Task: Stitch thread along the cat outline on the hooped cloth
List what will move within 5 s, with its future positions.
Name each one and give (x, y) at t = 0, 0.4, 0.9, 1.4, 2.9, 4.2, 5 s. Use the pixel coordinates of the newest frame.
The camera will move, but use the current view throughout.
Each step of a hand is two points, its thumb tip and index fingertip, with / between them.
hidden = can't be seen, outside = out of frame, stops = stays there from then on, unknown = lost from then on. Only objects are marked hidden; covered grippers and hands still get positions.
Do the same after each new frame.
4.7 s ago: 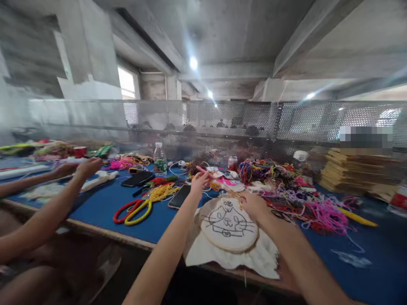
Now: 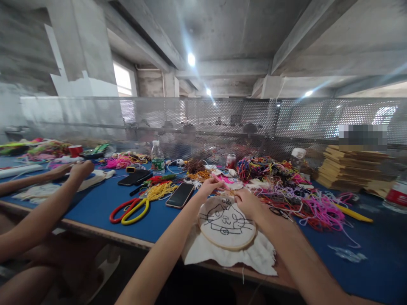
thin beige thread: (229, 191) (230, 193) (230, 191) (229, 191) (227, 188) (247, 188) (247, 187)
left hand: (222, 179)/(223, 179) (230, 188)/(228, 190) (221, 179)/(220, 181) (219, 175)/(217, 178) (218, 174)/(220, 179) (229, 188)/(227, 191) (229, 188)/(228, 191)
right hand: (237, 196)/(233, 197) (235, 196)/(232, 198) (236, 193)/(236, 194) (237, 193)/(235, 195) (232, 189)/(230, 188) (259, 176)/(262, 176) (262, 175)/(263, 177)

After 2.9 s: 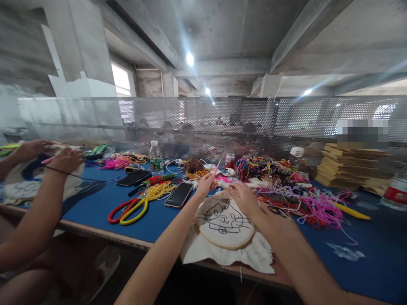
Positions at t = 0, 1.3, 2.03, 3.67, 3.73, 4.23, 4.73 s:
pink punch needle: (216, 171) hidden hidden (212, 175) (212, 175) (201, 174) (194, 175)
thin beige thread: (226, 187) (245, 187) (246, 186) (225, 187) (225, 187) (224, 187) (234, 187)
left hand: (216, 174)/(218, 179) (227, 187)/(226, 190) (227, 188)/(226, 191) (222, 175)/(219, 178) (221, 175)/(218, 178) (211, 168)/(209, 175) (201, 168)/(202, 175)
right hand: (230, 189)/(228, 187) (257, 175)/(260, 175) (260, 174)/(262, 176) (227, 191)/(228, 192) stops

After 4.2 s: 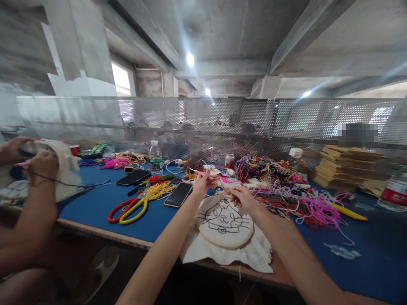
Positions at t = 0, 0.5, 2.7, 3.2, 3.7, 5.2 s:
pink punch needle: (200, 174) (194, 174) (209, 176) (227, 190) (233, 188) (224, 184)
thin beige thread: (223, 186) (234, 187) (247, 187) (234, 189) (239, 190) (232, 189)
left hand: (210, 168)/(209, 175) (201, 168)/(201, 175) (210, 170)/(216, 172) (233, 194)/(233, 190) (232, 194)/(231, 188) (227, 183)/(224, 190)

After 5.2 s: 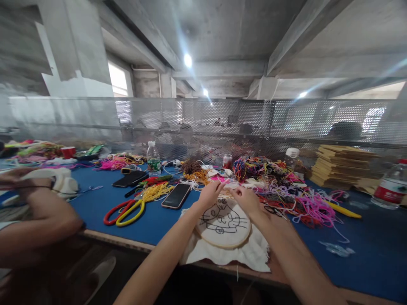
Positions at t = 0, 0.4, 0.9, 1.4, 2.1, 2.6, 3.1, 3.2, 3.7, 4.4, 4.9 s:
pink punch needle: (222, 185) (227, 186) (226, 186) (223, 183) (216, 185) (202, 173) (205, 175) (205, 177) (207, 178) (216, 182) (217, 183)
thin beige thread: (230, 190) (237, 187) (237, 187) (235, 186) (223, 190) (241, 187) (233, 191) (234, 192) (233, 193) (237, 189) (243, 188)
left hand: (225, 184)/(222, 191) (228, 186)/(224, 195) (228, 185)/(222, 194) (225, 181)/(221, 191) (221, 180)/(217, 191) (203, 168)/(204, 180) (206, 172)/(207, 184) (208, 174)/(209, 185) (207, 180)/(208, 185) (219, 187)/(222, 189) (220, 189)/(223, 192)

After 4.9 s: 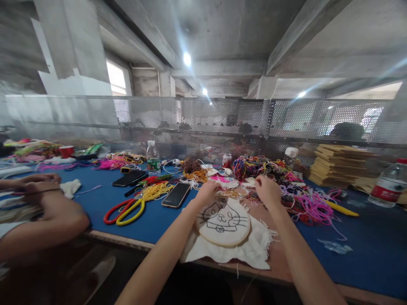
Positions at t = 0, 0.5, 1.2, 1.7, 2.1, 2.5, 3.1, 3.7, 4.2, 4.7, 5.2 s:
pink punch needle: (216, 182) (214, 179) (213, 177) (208, 180) (207, 179) (209, 180) (211, 182) (212, 183) (212, 183) hidden hidden
thin beige thread: (242, 186) (248, 183) (234, 186) (223, 192) (225, 193) (234, 188) (237, 185) (241, 185) (236, 188) (234, 188) (232, 187)
left hand: (219, 188)/(222, 190) (216, 184)/(218, 187) (215, 178)/(214, 187) (212, 178)/(211, 186) (210, 180)/(208, 182) (212, 181)/(211, 185) (214, 183)/(214, 187) (214, 184)/(214, 187) (215, 184)/(214, 188) (218, 186)/(219, 190) (221, 189)/(224, 190)
right hand: (258, 179)/(256, 182) (273, 170)/(274, 170) (241, 182)/(239, 175) (230, 196)/(224, 194) (234, 200)/(228, 201) (244, 183)/(242, 179) (250, 174)/(250, 169) (258, 171)/(254, 173) (247, 187)/(248, 192) (246, 180)/(244, 183) (240, 184)/(238, 185)

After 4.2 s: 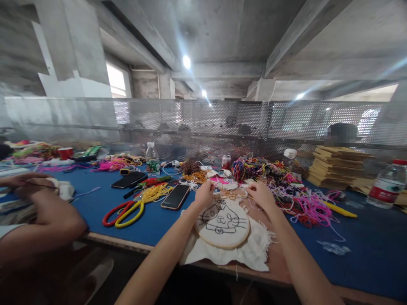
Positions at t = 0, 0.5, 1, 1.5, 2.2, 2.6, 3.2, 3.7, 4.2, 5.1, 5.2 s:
left hand: (214, 186)/(213, 189) (217, 188)/(218, 191) (221, 191)/(224, 192) (221, 192)/(224, 193) (224, 191)/(225, 192) stops
right hand: (246, 189)/(247, 194) (245, 182)/(243, 184) (239, 185)/(237, 186) (238, 187)/(236, 188) (237, 188)/(235, 190) (238, 186)/(237, 187) (238, 187)/(236, 188) (237, 189)/(235, 191) (240, 185)/(237, 187) (238, 188)/(235, 189) (236, 189)/(235, 191)

